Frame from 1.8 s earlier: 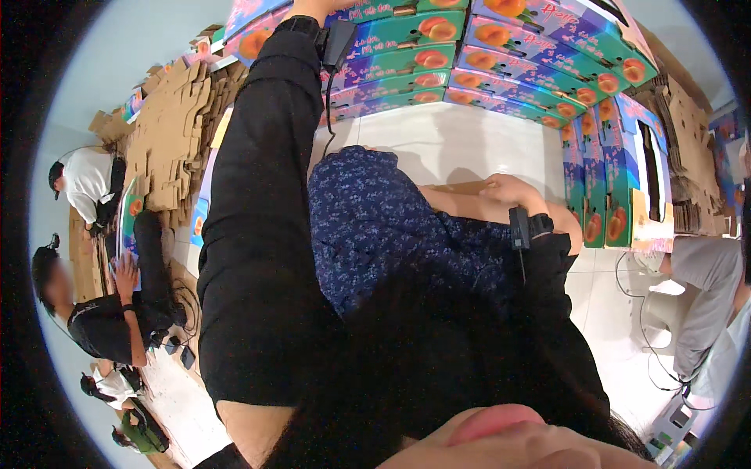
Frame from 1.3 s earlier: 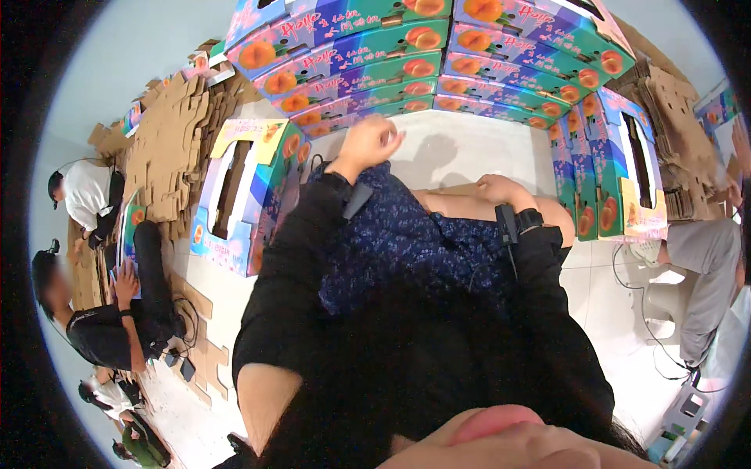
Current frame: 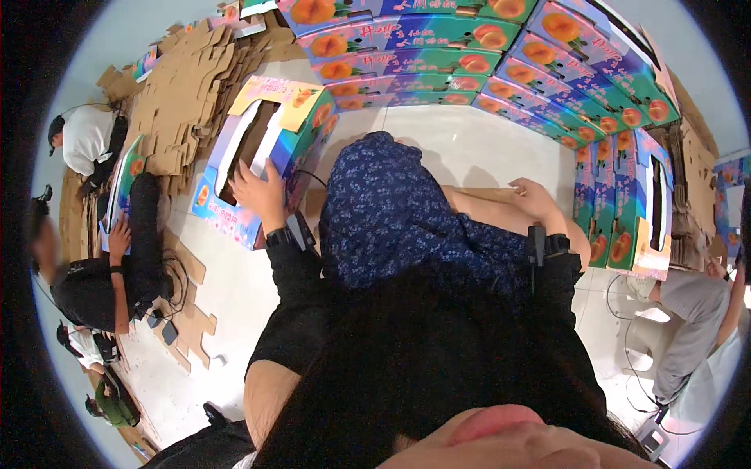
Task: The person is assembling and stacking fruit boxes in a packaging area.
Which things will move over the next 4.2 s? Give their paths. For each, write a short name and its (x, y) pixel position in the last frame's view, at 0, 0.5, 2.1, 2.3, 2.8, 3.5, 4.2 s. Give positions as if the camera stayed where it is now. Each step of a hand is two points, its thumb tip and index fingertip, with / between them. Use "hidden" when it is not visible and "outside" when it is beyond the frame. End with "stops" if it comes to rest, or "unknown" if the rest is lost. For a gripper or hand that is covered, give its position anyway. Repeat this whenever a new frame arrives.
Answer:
colorful peach gift box: (610, 49) (600, 42) (704, 201) (674, 199) (665, 196) stops
right hand: (509, 195)/(512, 186) (653, 59)/(666, 58) (681, 215)/(706, 230) (659, 213)/(684, 209) (654, 216)/(676, 200) (661, 210)/(677, 203) (661, 209)/(675, 205)

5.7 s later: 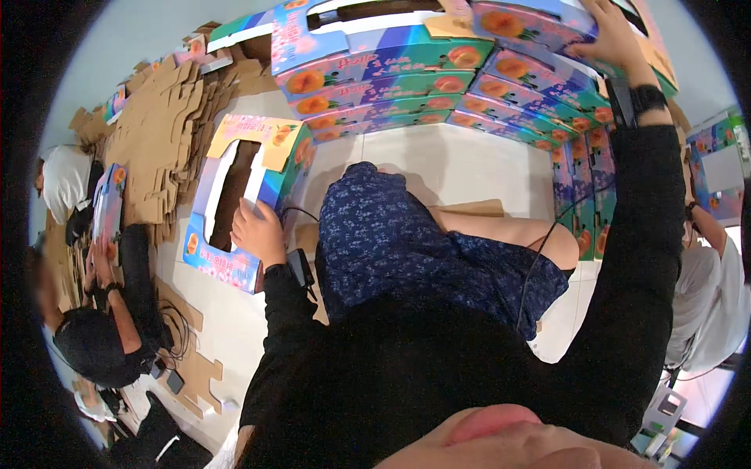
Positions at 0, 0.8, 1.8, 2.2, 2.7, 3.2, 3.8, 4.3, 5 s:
colorful peach gift box: (534, 18) (671, 186) (665, 192) stops
left hand: (259, 202)/(242, 198) (255, 202)/(239, 199) (256, 199)/(238, 198) (263, 196)/(238, 199) (277, 200)/(237, 199) stops
right hand: (574, 53)/outside (660, 183)/(687, 185) (480, 209)/(488, 194) (467, 220)/(466, 207) stops

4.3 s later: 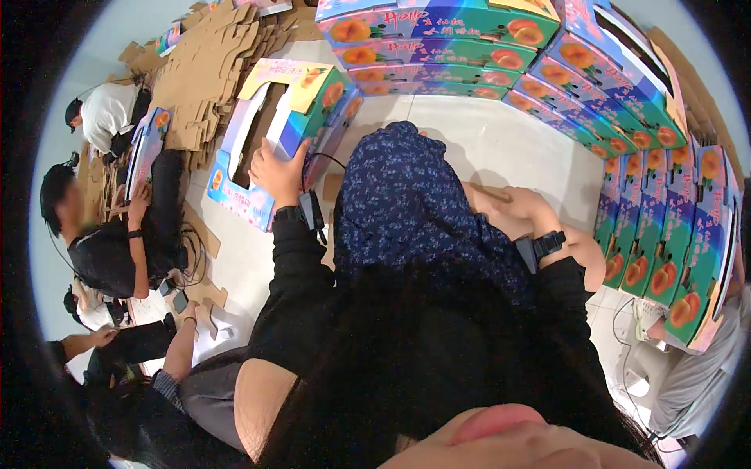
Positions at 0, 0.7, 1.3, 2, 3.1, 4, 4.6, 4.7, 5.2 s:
colorful peach gift box: (146, 152) (146, 152) (146, 152) (146, 152) (146, 152) (248, 116) (223, 140) (240, 135) (284, 184)
left hand: (308, 143)/(266, 140) (312, 143)/(271, 138) (312, 141)/(272, 138) (313, 141)/(273, 137) (312, 141)/(271, 137) (274, 117)/(237, 107) (266, 176)/(212, 160) (273, 198)/(223, 177) (271, 165)/(292, 156)
right hand: (495, 205)/(501, 194) (495, 208)/(499, 196) (495, 207)/(500, 195) (498, 205)/(503, 195) (498, 206)/(506, 197) (494, 205)/(503, 197) (499, 196)/(504, 186) (504, 180)/(504, 168) (474, 190)/(468, 71)

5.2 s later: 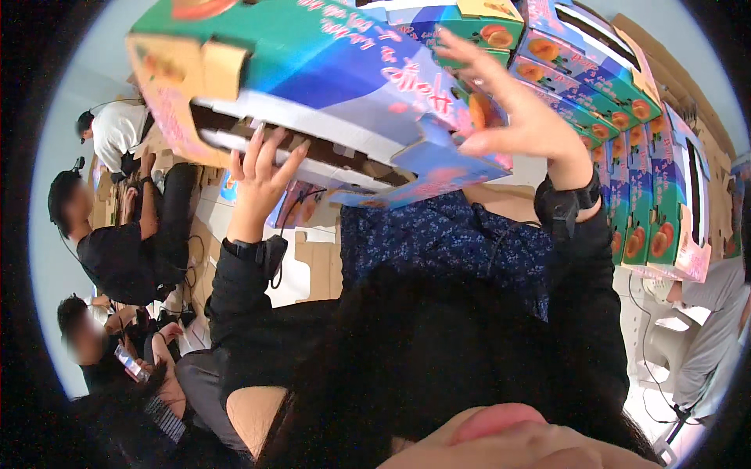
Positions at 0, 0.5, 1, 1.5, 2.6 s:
colorful peach gift box: (317, 106) (423, 126) (556, 154) (550, 183) (735, 188)
left hand: (285, 156)/(305, 143) (404, 205)/(376, 154) (528, 224)/(515, 183) (534, 240)/(532, 214) (518, 260)/(525, 248)
right hand: (459, 141)/(443, 54) (476, 215)/(523, 123) (509, 266)/(545, 213) (603, 236)/(655, 224) unknown

